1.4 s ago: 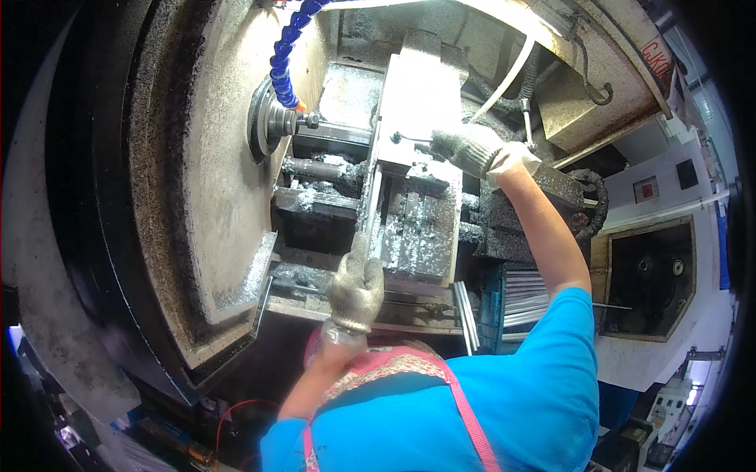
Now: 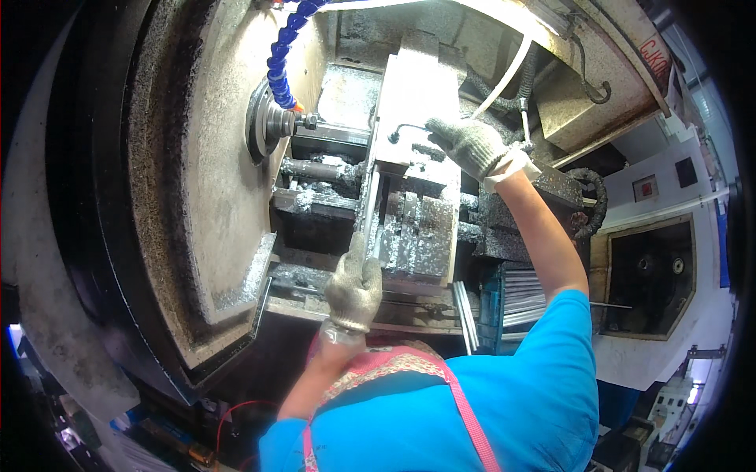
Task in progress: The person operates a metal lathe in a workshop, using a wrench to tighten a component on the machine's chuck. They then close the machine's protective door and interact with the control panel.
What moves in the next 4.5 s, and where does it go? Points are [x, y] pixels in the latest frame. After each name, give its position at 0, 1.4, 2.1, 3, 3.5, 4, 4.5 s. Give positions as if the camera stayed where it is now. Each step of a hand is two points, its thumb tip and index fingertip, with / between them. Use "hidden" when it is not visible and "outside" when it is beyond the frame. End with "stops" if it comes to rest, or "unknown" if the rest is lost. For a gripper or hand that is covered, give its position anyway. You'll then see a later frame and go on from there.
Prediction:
L-shaped hex wrench: [411, 126] [426, 132] [412, 129] [414, 128] [415, 128] [414, 124] [422, 120]
right hand: [432, 136]/[428, 123] [447, 149]/[441, 139] [434, 146]/[428, 132] [438, 144]/[430, 131] [437, 138]/[433, 125] [434, 128]/[429, 120] [436, 134]/[431, 125]

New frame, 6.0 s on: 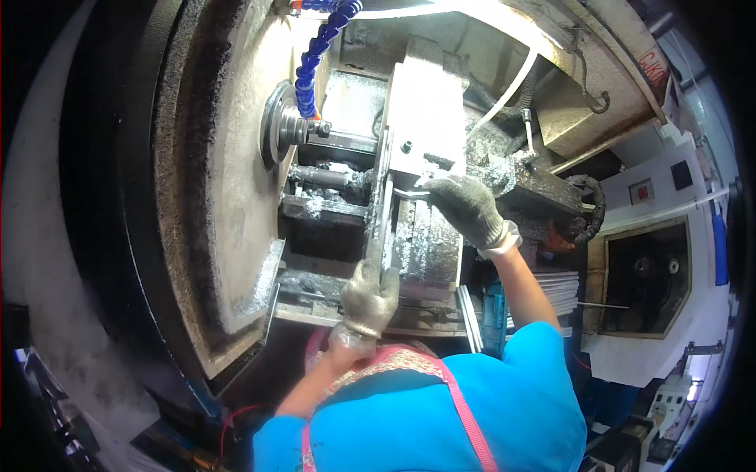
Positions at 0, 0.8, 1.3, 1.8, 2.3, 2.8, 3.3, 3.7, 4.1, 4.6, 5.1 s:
L-shaped hex wrench: [412, 195] [409, 211] [397, 229] [392, 257] [390, 252] [394, 247] [407, 252] [401, 259] [408, 243] [422, 230] [422, 158]
left hand: [392, 271]/[377, 239] [392, 269]/[377, 240] [390, 266]/[374, 237] [391, 268]/[374, 240] [392, 266]/[380, 256] [393, 266]/[379, 256] [393, 271]/[381, 242] [393, 268]/[380, 246] [393, 265]/[378, 241] stops
right hand: [430, 200]/[431, 188] [417, 228]/[412, 233] [408, 244]/[408, 235] [411, 270]/[408, 255] [407, 269]/[401, 261] [409, 263]/[405, 255] [422, 269]/[421, 262] [413, 277]/[411, 275] [421, 260]/[423, 262] [428, 245]/[417, 256] [435, 177]/[430, 172]

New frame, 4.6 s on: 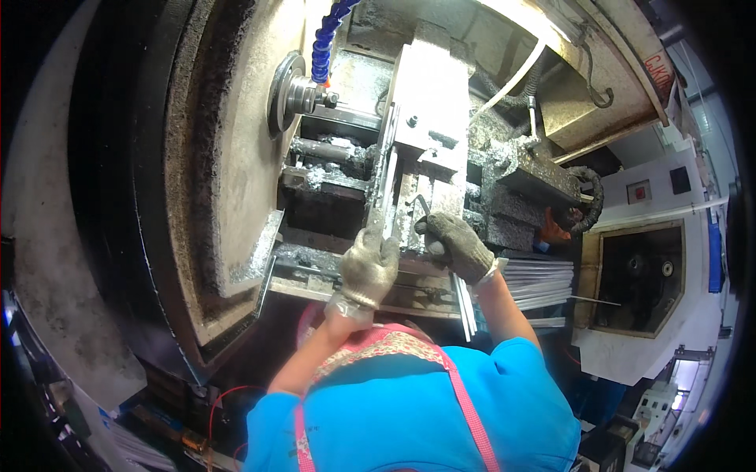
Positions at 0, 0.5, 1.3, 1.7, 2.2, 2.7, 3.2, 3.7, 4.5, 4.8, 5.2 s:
L-shaped hex wrench: [423, 204] [426, 134] [429, 118] [427, 112] [429, 117] [428, 111] [412, 132] [427, 115] stops
right hand: [429, 219]/[417, 230] [438, 152]/[433, 148] [449, 130]/[445, 119] [447, 117]/[444, 108] [448, 128]/[444, 119] [444, 119]/[440, 111] [435, 128]/[428, 124] [450, 126]/[441, 113] [443, 109]/[436, 102] [446, 119]/[444, 112] [441, 127]/[445, 124]

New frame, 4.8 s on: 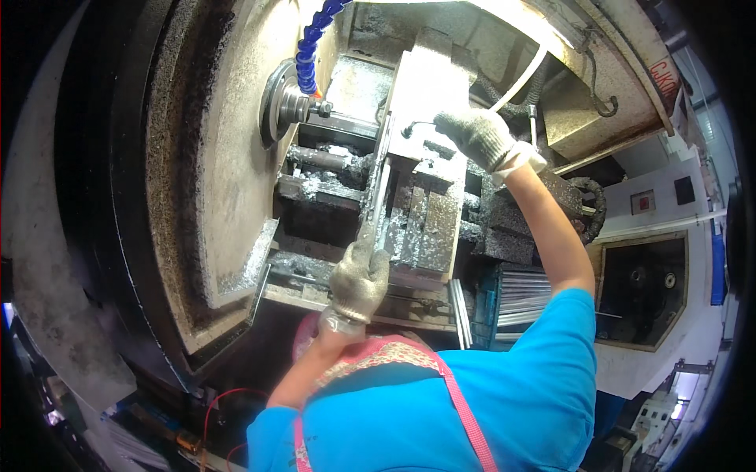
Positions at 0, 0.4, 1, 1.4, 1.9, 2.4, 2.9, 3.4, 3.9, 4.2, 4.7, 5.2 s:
black sliding lathe door: [98, 224] [98, 224] [98, 224] [98, 224] [98, 224] [98, 224] [98, 224] [98, 224] [90, 206] [100, 208] [155, 210] [137, 244]
left hand: [380, 256]/[369, 226] [380, 254]/[369, 225] [378, 255]/[368, 226] [379, 258]/[372, 229] [377, 257]/[369, 228] [395, 260]/[363, 221] [305, 358]/[303, 337] [108, 330]/[109, 318] [103, 323]/[101, 311] [101, 310]/[100, 297] [110, 303]/[106, 293] [113, 314]/[103, 297]
right hand: [443, 129]/[441, 122] [438, 138]/[442, 134] [433, 142]/[437, 157] [435, 145]/[443, 161] [434, 143]/[437, 160] [434, 139]/[434, 144] [436, 132]/[442, 131] [443, 131]/[451, 131] [434, 137]/[441, 141] [443, 141]/[450, 146] [451, 152]/[459, 160] [446, 154]/[455, 162]

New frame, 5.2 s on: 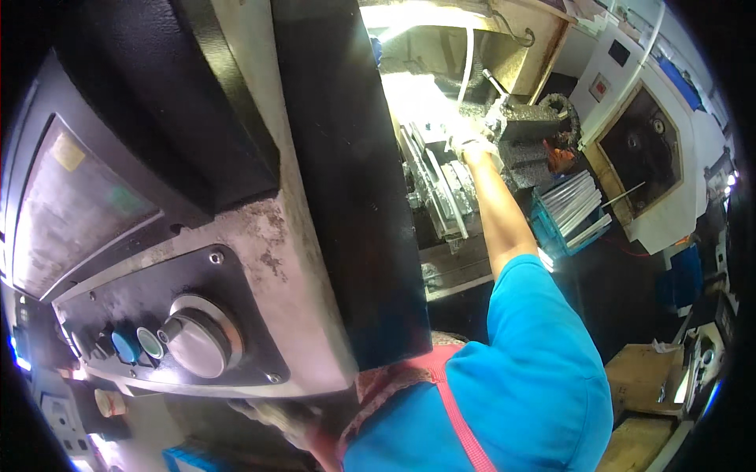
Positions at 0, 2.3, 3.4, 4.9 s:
black sliding lathe door: [354, 195] [424, 194] [306, 343] hidden
left hand: [248, 382]/[224, 376] [257, 381]/[239, 373] [273, 379]/[250, 371] unknown
right hand: [457, 136]/[465, 139] [462, 137]/[468, 134] [479, 133]/[483, 126] [448, 137]/[451, 126]

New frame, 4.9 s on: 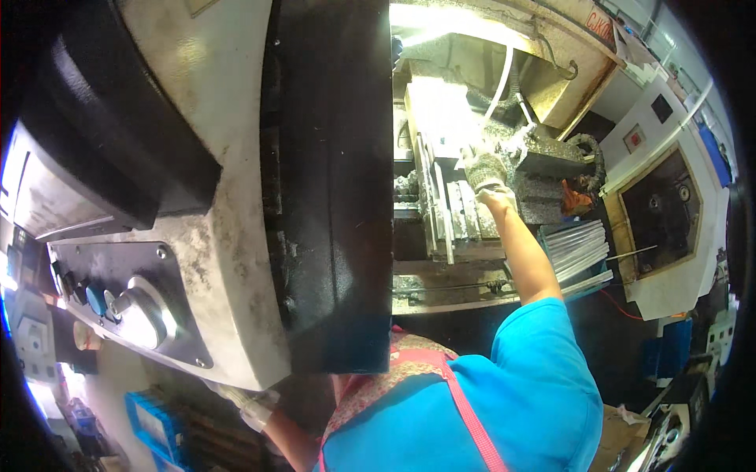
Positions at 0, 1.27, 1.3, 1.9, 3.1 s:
right hand: [459, 153]/[465, 142] [483, 151]/[468, 132] [483, 150]/[468, 132] [471, 143]/[459, 134] [467, 163]/[460, 154]

